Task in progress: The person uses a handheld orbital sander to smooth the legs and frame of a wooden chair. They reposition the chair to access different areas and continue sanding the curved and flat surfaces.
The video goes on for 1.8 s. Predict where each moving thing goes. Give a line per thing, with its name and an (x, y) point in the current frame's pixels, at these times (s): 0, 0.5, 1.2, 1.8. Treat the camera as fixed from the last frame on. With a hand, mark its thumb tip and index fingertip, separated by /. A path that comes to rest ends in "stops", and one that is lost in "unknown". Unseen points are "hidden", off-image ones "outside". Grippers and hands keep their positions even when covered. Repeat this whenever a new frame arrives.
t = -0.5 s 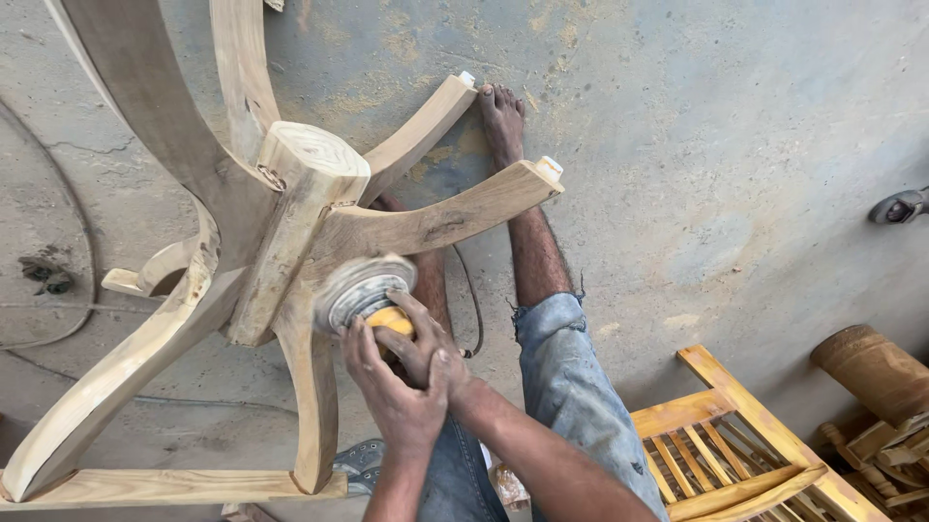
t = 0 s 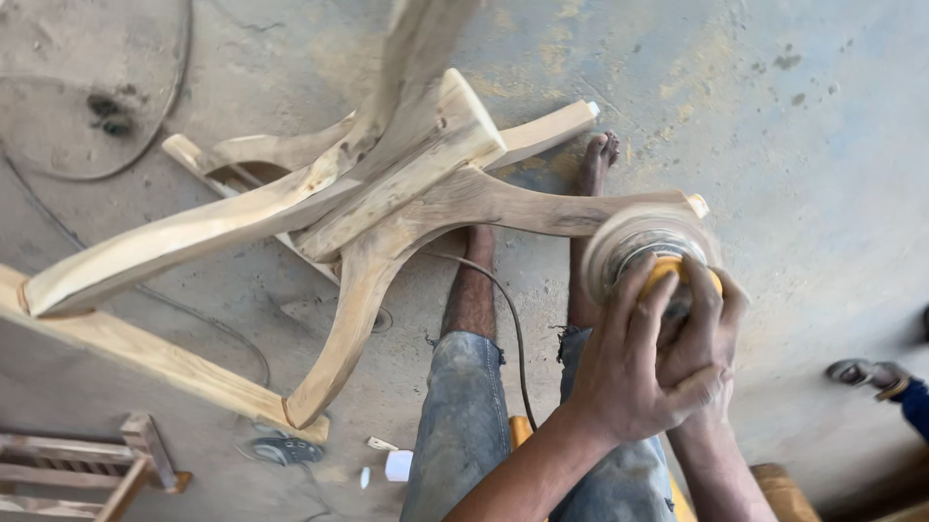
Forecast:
yellow handheld orbital sander: (660, 273) (463, 196) (395, 253) (467, 164)
left hand: (715, 374)/(653, 277) (469, 221)/(438, 196) (392, 286)/(365, 254) (521, 205)/(454, 174)
right hand: (634, 309)/(678, 270) (484, 227)/(460, 200) (416, 283)/(392, 234) (472, 178)/(486, 112)

